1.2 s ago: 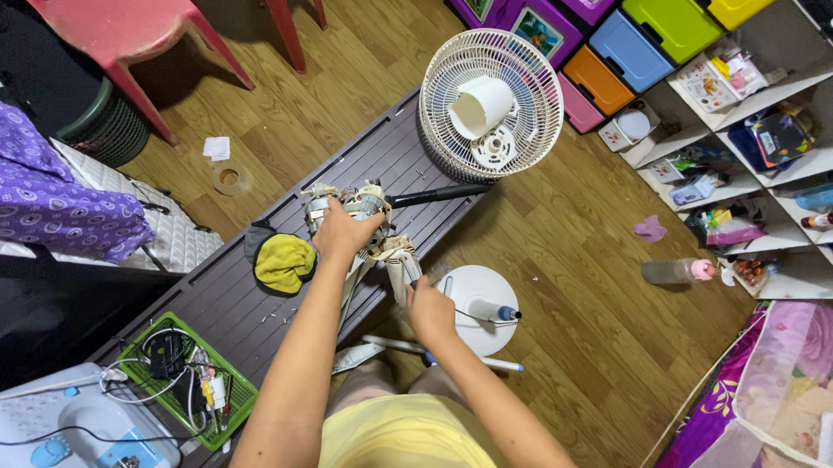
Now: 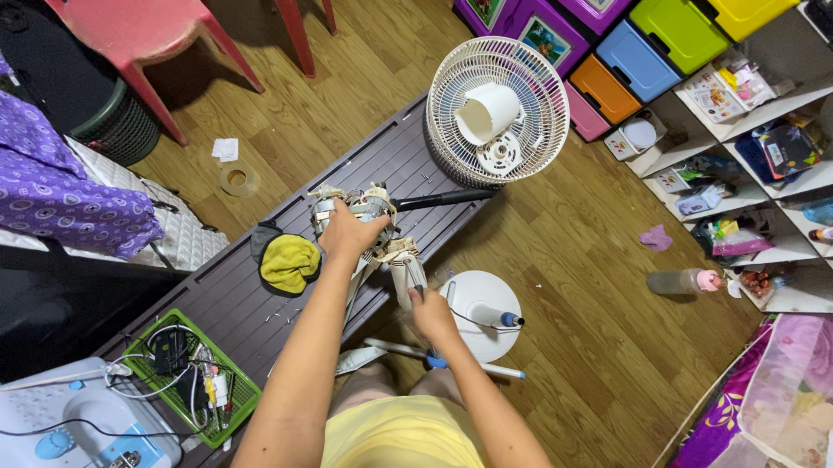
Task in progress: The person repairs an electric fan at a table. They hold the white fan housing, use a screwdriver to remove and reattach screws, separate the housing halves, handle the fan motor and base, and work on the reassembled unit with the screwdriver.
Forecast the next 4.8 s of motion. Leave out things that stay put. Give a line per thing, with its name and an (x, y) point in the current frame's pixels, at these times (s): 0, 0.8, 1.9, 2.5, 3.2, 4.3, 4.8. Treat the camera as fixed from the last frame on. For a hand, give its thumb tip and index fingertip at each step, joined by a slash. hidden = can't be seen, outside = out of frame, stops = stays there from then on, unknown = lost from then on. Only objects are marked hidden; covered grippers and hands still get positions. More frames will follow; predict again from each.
right hand: (416, 292)/(412, 298) (416, 288)/(410, 303) (418, 298)/(429, 304) (426, 282)/(416, 295) (421, 284)/(415, 300) (422, 291)/(410, 298) (410, 296)/(410, 305)

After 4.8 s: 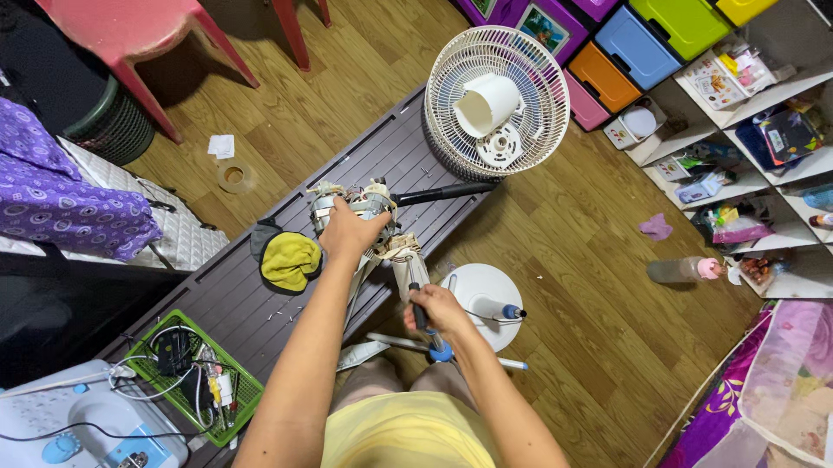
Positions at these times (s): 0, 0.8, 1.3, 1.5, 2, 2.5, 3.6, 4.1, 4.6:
left hand: (389, 218)/(343, 206) (394, 284)/(391, 285) (412, 287)/(418, 291) (415, 283)/(421, 290) (427, 281)/(419, 296) (420, 283)/(430, 289) (425, 281)/(423, 292) (428, 277)/(432, 282) (430, 282)/(426, 291)
right hand: (412, 292)/(413, 300) (415, 299)/(421, 292) (410, 307)/(417, 304) (425, 318)/(410, 327) (420, 315)/(426, 325) (435, 303)/(421, 316) (425, 307)/(429, 315) (431, 304)/(425, 322) (427, 302)/(431, 316)

